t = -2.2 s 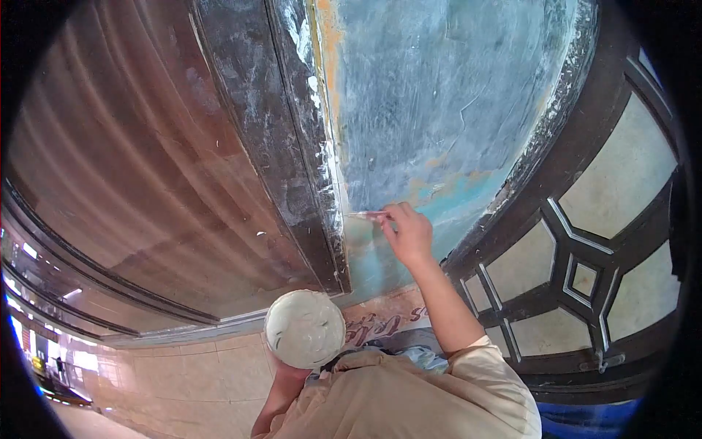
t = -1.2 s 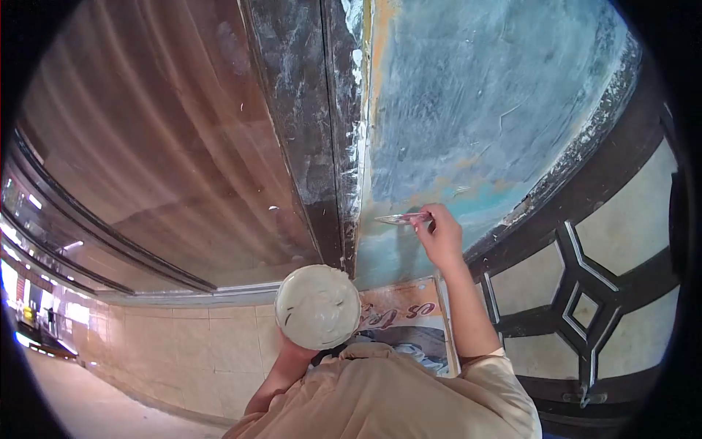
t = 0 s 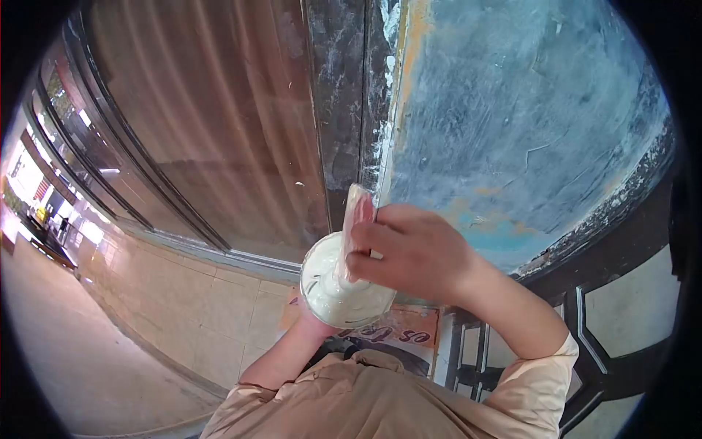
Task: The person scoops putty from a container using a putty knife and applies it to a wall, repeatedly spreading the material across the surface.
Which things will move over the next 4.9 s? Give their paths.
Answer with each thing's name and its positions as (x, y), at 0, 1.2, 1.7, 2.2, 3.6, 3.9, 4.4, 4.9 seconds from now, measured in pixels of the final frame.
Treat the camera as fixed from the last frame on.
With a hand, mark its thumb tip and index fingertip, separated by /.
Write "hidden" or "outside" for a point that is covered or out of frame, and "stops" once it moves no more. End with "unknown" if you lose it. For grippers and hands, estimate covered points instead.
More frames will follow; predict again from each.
round white putty container: (342, 285) (343, 299) (313, 288) (330, 304) (327, 293) (322, 291) (321, 292) (327, 296)
red putty knife: (358, 225) (345, 272) (361, 254) (402, 287) (409, 231) (402, 214) (420, 211) (421, 222)
left hand: (369, 276)/(362, 236) (320, 267)/(345, 251) (284, 272)/(323, 260) (301, 279)/(338, 279) (291, 279)/(328, 267) (283, 278)/(322, 267) (282, 278)/(322, 267) (288, 282)/(327, 270)
right hand: (376, 269)/(370, 266) (343, 254)/(349, 245) (378, 259)/(384, 250) (404, 289)/(411, 287) (414, 233)/(421, 230) (409, 220)/(417, 219) (427, 219)/(434, 217) (428, 230)/(435, 228)

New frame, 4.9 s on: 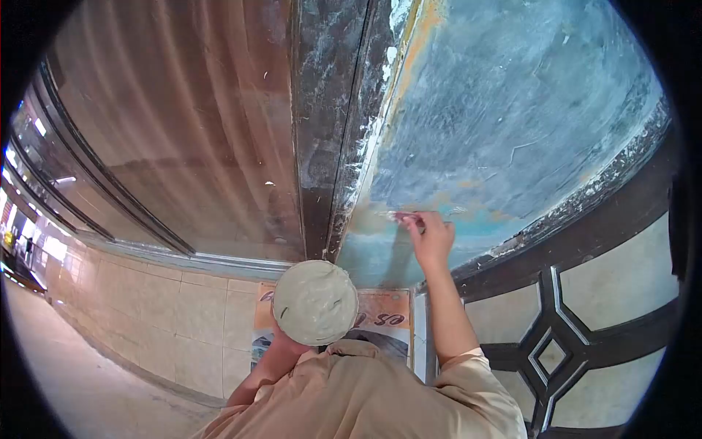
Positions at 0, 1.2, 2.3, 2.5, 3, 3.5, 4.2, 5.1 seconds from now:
round white putty container: (315, 303) (315, 305) (330, 300) (336, 302) (372, 297) (390, 298) (399, 308) (408, 293)
red putty knife: (401, 216) (395, 202) (402, 224) (439, 216) (477, 228) (468, 247) (455, 243) (459, 234)
left hand: (273, 294)/(311, 275) (276, 293)/(311, 277) (294, 295)/(324, 276) (318, 312)/(334, 280) (345, 289)/(367, 271) (366, 292)/(388, 274) (373, 281)/(396, 267) (396, 272)/(409, 255)
right hand: (409, 223)/(416, 221) (405, 212)/(414, 211) (407, 229)/(416, 229) (446, 222)/(455, 222) (488, 234)/(492, 230) (483, 245)/(487, 234) (474, 264)/(478, 271) (474, 263)/(480, 265)

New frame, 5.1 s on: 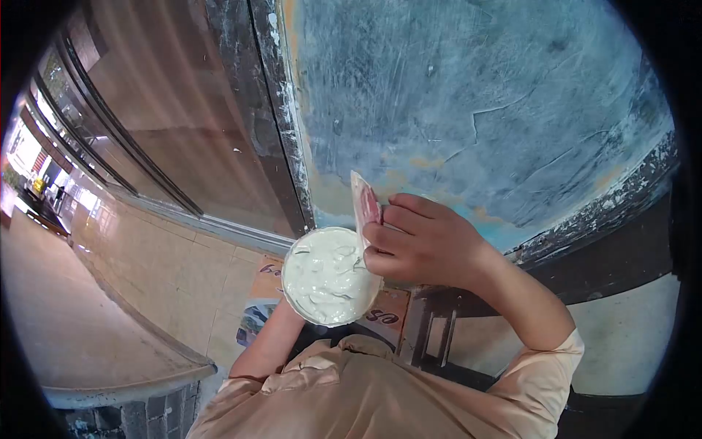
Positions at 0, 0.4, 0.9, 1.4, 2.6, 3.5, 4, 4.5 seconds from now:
round white putty container: (331, 277) (330, 271) (306, 258) (282, 257) (252, 267) (252, 267) (233, 260) (239, 261)
red putty knife: (365, 211) (354, 220) (338, 245) (273, 236) (353, 218) (349, 199) (351, 202) (348, 194)
left hand: (320, 249)/(344, 236) (337, 247)/(359, 227) (300, 241)/(328, 224) (293, 242)/(305, 221) (244, 249)/(265, 237) (233, 244)/(258, 238) (221, 238)/(246, 233) (221, 237)/(250, 234)
right hand: (388, 254)/(389, 257) (357, 265)/(359, 268) (335, 294)/(330, 294) (283, 237)/(284, 229) (374, 224)/(378, 219) (362, 203)/(367, 202) (362, 207)/(368, 206) (359, 201)/(363, 199)

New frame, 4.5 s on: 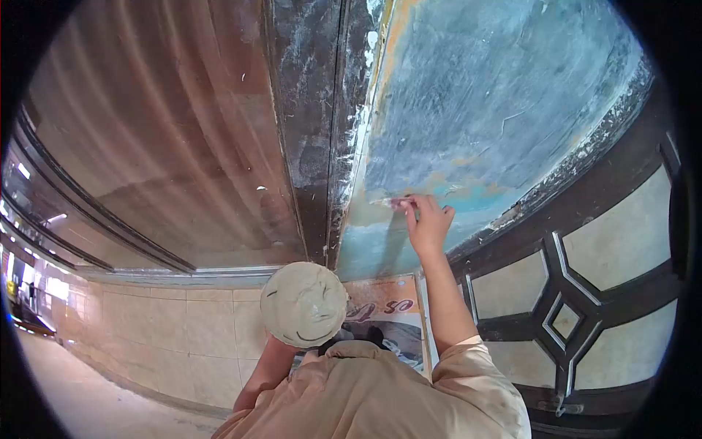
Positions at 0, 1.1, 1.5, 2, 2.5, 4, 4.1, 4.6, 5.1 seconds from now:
round white putty container: (304, 304) (309, 301) (310, 300) (310, 300) (307, 300) (323, 305) (328, 306) (344, 311) (406, 292)
red putty knife: (395, 203) (390, 203) (382, 200) (372, 208) (364, 221) (398, 220) (377, 237) (442, 195) (454, 256)
left hand: (273, 287)/(304, 272) (290, 281)/(313, 270) (291, 280)/(315, 270) (290, 281)/(317, 270) (289, 282)/(315, 272) (303, 290)/(322, 275) (307, 292)/(323, 276) (332, 301)/(338, 280) (384, 274)/(411, 257)
right hand: (408, 206)/(411, 203) (404, 210)/(407, 209) (394, 205)/(397, 202) (383, 209)/(386, 207) (379, 222)/(381, 221) (408, 226)/(412, 225) (390, 237)/(394, 236) (456, 198)/(460, 197) (458, 240)/(455, 229)

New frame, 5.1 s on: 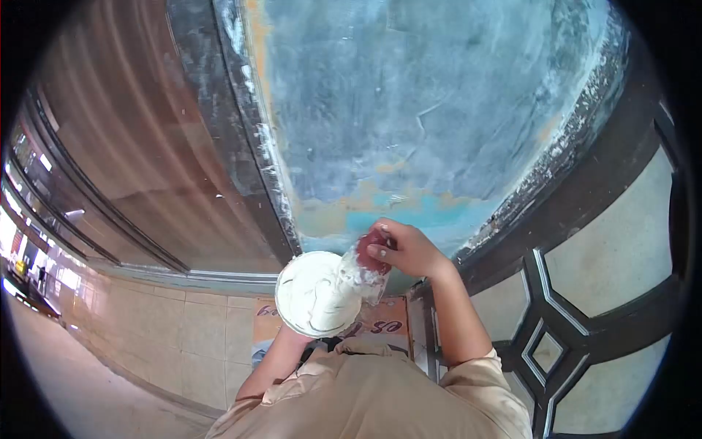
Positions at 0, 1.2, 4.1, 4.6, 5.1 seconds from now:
round white putty container: (317, 294) hidden hidden (254, 296) (246, 296)
red putty knife: (366, 263) (374, 277) (332, 244) (328, 245) (321, 239)
right hand: (369, 247)/(372, 236) (369, 260)/(381, 245) (344, 243)/(340, 244) (341, 242)/(335, 244) (334, 234)/(328, 236)

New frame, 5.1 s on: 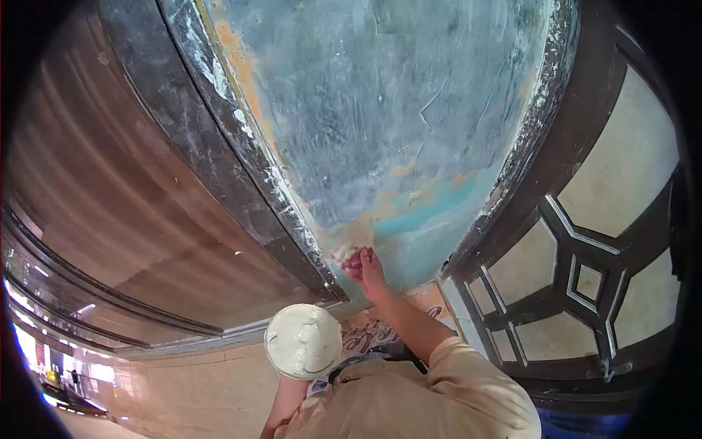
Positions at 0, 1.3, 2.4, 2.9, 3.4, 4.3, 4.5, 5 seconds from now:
red putty knife: (350, 259) (346, 245) (342, 241) (350, 257) (342, 243) (356, 272) (346, 243) (361, 278)
right hand: (361, 250)/(355, 253) (356, 243)/(348, 246) (352, 239)/(347, 243) (361, 250)/(356, 255) (354, 241)/(347, 245) (365, 269)/(360, 273) (357, 244)/(349, 248) (368, 276)/(363, 278)

